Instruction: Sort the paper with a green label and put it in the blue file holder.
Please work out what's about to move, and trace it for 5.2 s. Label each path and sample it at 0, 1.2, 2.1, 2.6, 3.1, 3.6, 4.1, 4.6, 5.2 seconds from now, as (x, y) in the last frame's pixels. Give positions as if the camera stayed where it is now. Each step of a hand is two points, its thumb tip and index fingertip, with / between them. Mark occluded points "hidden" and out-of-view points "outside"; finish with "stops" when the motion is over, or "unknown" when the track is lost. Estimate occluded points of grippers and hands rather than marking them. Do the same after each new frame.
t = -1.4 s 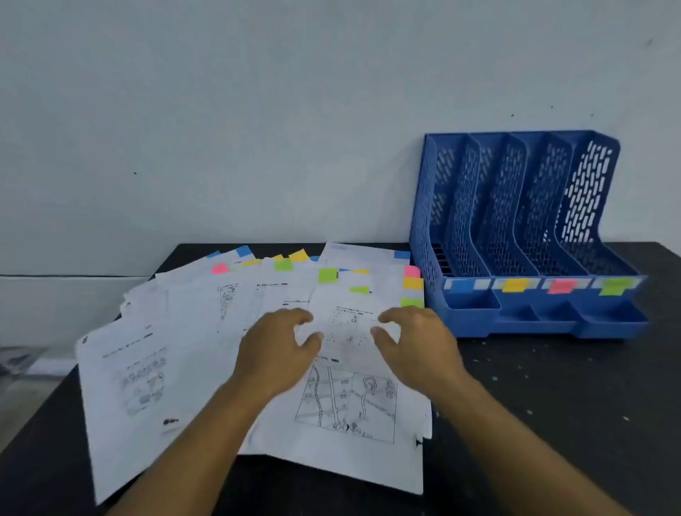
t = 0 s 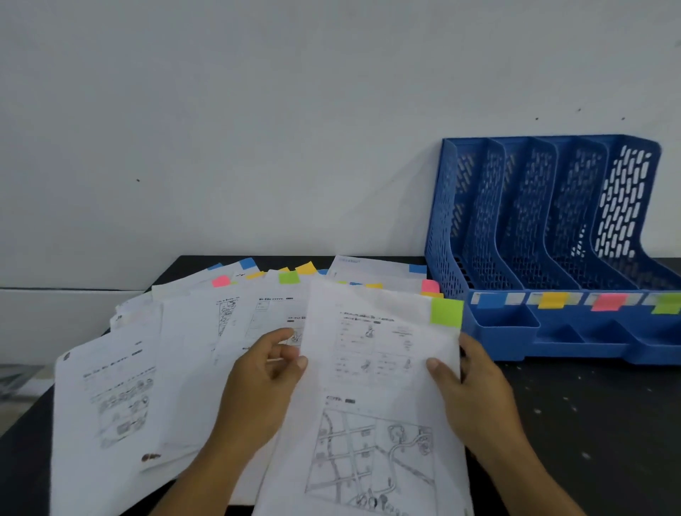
papers with green labels: (370, 404) (365, 396) (238, 420) (216, 422) (228, 409) (247, 384) (247, 399) (405, 366) (377, 377)
left hand: (300, 360)/(297, 333) (255, 348)/(265, 335) (176, 400)/(174, 363) (141, 417)/(142, 382) (154, 403)/(158, 378) (171, 377)/(185, 358) (178, 389)/(148, 347) (292, 370)/(272, 336) (230, 337)/(241, 338)
right hand: (431, 360)/(447, 330) (425, 356)/(417, 358) (364, 357)/(369, 341) (313, 367)/(347, 348) (340, 353)/(347, 343) (343, 362)/(326, 345) (290, 395)/(287, 365) (443, 352)/(441, 329) (417, 369)/(414, 347)

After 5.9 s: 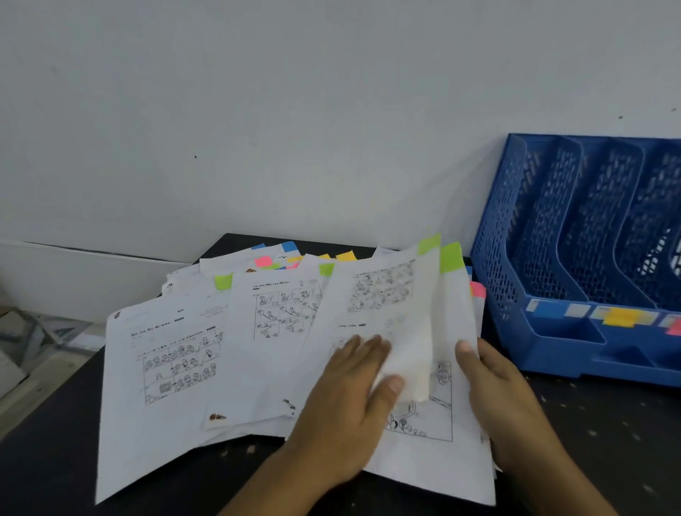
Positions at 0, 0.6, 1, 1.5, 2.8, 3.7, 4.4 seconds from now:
papers with green labels: (404, 372) (423, 367) (422, 370) (395, 372) (385, 371) (382, 372) (379, 331)
left hand: (399, 376)/(390, 332) (332, 355)/(294, 321) (298, 331)/(296, 321) (396, 365)/(384, 334) (276, 347)/(256, 321) (428, 403)/(404, 361) (320, 299)/(304, 277)
right hand: (461, 338)/(446, 343) (471, 365)/(468, 350) (471, 364)/(467, 347) (455, 342)/(449, 338) (441, 376)/(439, 352) (447, 335)/(429, 344) (435, 362)/(430, 327)

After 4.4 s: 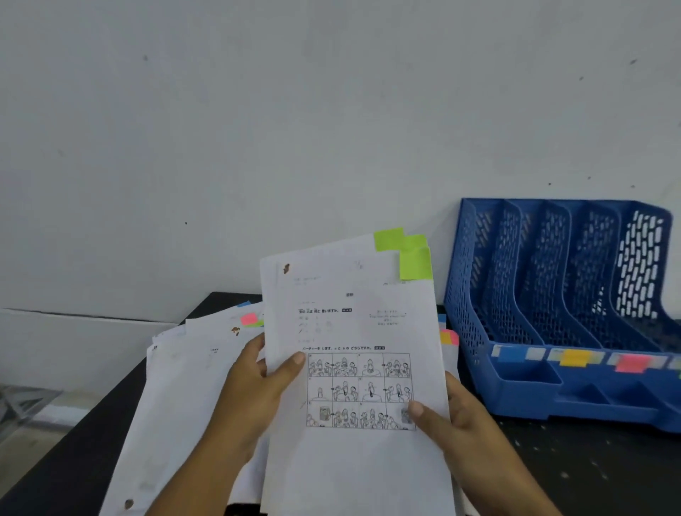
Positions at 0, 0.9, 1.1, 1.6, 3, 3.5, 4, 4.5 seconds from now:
papers with green labels: (356, 383) (361, 335) (364, 335) (378, 348) outside outside outside outside
left hand: (301, 355)/(287, 334) (297, 310)/(294, 284) (303, 306)/(300, 275) (317, 346)/(324, 326) (592, 368)/(563, 340) (573, 359)/(559, 344) stops
right hand: (408, 410)/(402, 376) (417, 324)/(417, 307) (415, 326)/(412, 312) (429, 363)/(421, 346) outside outside outside outside

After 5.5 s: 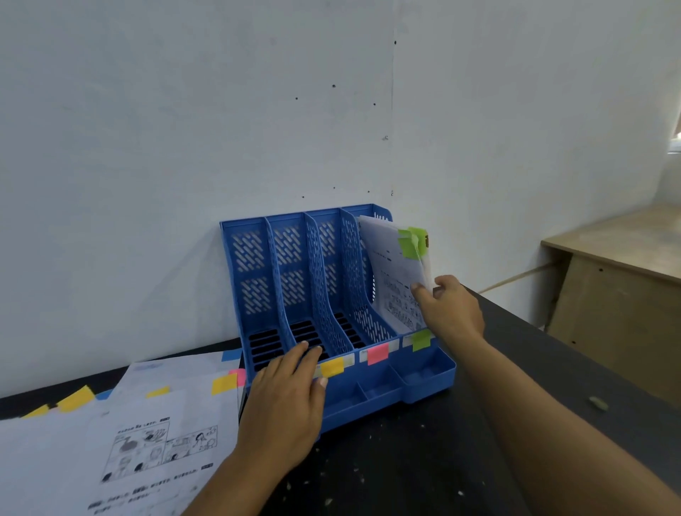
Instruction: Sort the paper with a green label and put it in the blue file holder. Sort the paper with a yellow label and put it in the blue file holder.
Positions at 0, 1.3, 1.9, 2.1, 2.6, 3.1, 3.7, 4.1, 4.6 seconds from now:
papers with green labels: (398, 277) (411, 267) (401, 271) (397, 266) (375, 281) stops
papers with yellow labels: (158, 463) (158, 463) (158, 463) (158, 463) (158, 463) (158, 463) outside outside outside
left hand: (323, 377)/(318, 351) (313, 389)/(309, 362) (315, 387)/(311, 360) (302, 380)/(301, 356) (158, 468)/(150, 436) outside/(58, 480) outside outside outside
right hand: (414, 282)/(436, 282) (440, 264)/(441, 283) (408, 278)/(453, 262) (393, 289)/(428, 261) (197, 442)/(197, 436) outside/(197, 460) outside/(166, 479) outside/(174, 480) (161, 424)/(178, 408)

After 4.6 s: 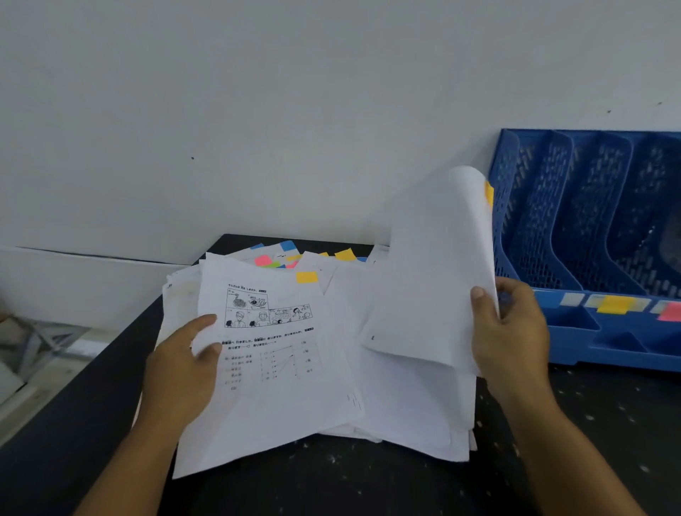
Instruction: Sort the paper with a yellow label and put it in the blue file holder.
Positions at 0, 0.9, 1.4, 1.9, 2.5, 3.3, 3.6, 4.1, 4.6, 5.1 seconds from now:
papers with yellow labels: (268, 362) (302, 368) (294, 369) (298, 372) (315, 374) (427, 367) (431, 367) (400, 372) (412, 372) (408, 371)
left hand: (217, 344)/(215, 317) (246, 352)/(242, 314) (243, 353)/(239, 315) (241, 353)/(239, 315) (259, 356)/(255, 303) (344, 382)/(304, 322) (294, 333)/(297, 328) (400, 345)/(393, 336) (326, 353)/(309, 309) (275, 309)/(286, 322)
right hand: (481, 283)/(488, 278) (405, 351)/(453, 333) (447, 317)/(446, 319) (527, 260)/(527, 257) (376, 328)/(387, 305) (478, 341)/(473, 331) (481, 339)/(477, 327) (452, 323)/(438, 328) (460, 355)/(464, 330) (457, 352)/(460, 325)

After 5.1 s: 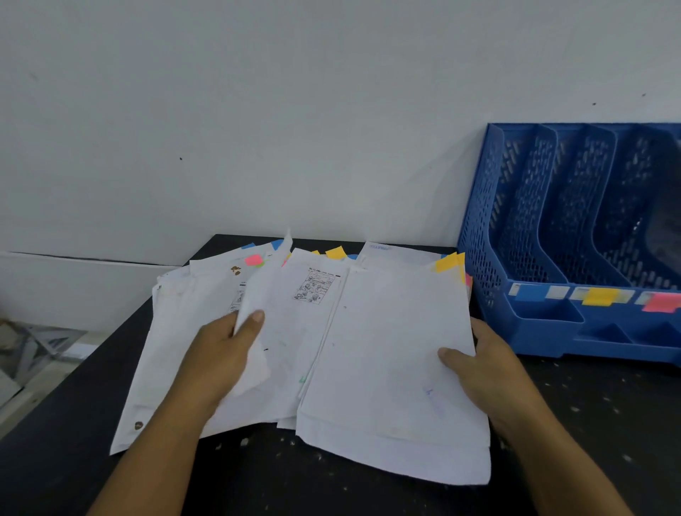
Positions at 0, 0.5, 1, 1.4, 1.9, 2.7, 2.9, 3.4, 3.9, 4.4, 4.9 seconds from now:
papers with yellow labels: (396, 367) (375, 365) (383, 362) (369, 321) (369, 242) (389, 263) (435, 261) outside (653, 163) (612, 200) (604, 212)
left hand: (261, 308)/(272, 321) (417, 368)/(400, 342) (330, 330)/(290, 293) (315, 298)/(318, 285) (311, 236)/(305, 220) (334, 253)/(341, 242) (374, 245)/(380, 232) (507, 252)/(491, 212) (531, 295)/(511, 247) stops
right hand: (443, 347)/(446, 320) (432, 314)/(424, 316) (426, 361)/(420, 333) (433, 313)/(418, 315) (435, 257)/(437, 249) (440, 275)/(432, 261) (484, 279)/(478, 264) outside outside (616, 234)/(606, 261) (620, 224)/(667, 218)

